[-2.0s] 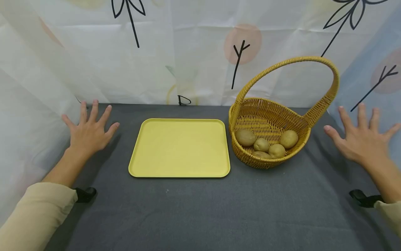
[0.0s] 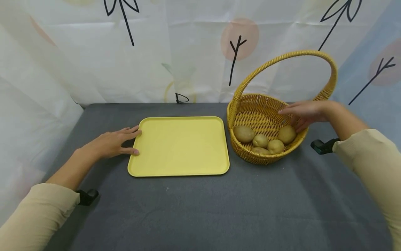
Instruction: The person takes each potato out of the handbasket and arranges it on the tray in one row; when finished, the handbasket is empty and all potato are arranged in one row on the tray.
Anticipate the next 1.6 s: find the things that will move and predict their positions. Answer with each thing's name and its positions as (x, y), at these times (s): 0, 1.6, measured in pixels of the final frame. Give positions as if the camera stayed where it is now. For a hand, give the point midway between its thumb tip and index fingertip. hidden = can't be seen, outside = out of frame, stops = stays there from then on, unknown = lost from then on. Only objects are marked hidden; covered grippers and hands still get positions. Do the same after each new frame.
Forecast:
round yellow potato: (287, 135) (269, 130)
right hand: (280, 111) (274, 125)

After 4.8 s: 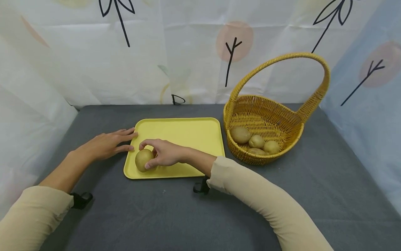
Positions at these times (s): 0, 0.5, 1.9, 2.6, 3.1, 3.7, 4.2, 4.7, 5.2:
round yellow potato: (145, 160) (136, 164) stops
small yellow potato: (271, 148) (271, 148) (271, 148) (271, 148) (270, 147) (268, 143) (236, 138) (185, 153) (166, 162)
right hand: (140, 160) (130, 161) (263, 125) (269, 141) (269, 146) (267, 140) (236, 137) (186, 153) (165, 163)

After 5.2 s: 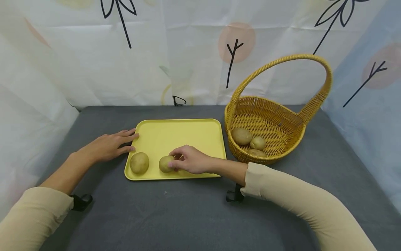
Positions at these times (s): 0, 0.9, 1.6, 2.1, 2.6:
small yellow potato: (167, 164) (156, 164) stops
right hand: (166, 165) (156, 161) (221, 156) (253, 129) (258, 138)

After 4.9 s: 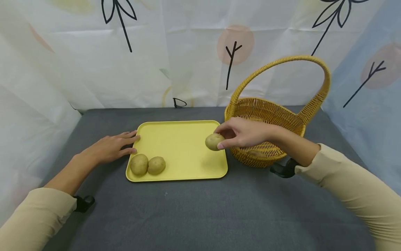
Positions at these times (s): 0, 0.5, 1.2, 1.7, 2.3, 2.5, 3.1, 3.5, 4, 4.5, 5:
small yellow potato: (215, 142) (185, 158) (174, 166) stops
oblong brownish potato: (256, 154) (256, 154) (256, 154) (256, 154) (256, 154) (256, 154) (256, 154) (254, 154) (258, 150) (235, 145) (202, 160)
right hand: (214, 147) (184, 159) (172, 167) (205, 158) (250, 145) (254, 148) (253, 154) (252, 156) (256, 153) (232, 148) (199, 163)

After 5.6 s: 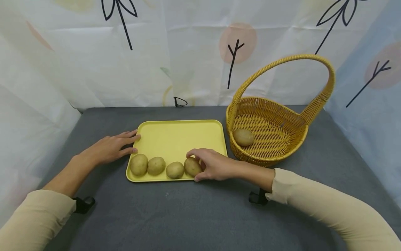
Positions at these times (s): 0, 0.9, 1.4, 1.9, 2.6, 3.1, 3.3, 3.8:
large oval potato: (244, 137) (244, 137) (244, 137) (243, 139) (249, 129) (242, 137) (232, 147) (210, 163)
right hand: (189, 169) (242, 135) (245, 133) (241, 137) (246, 129) (240, 138) (229, 148) (209, 169)

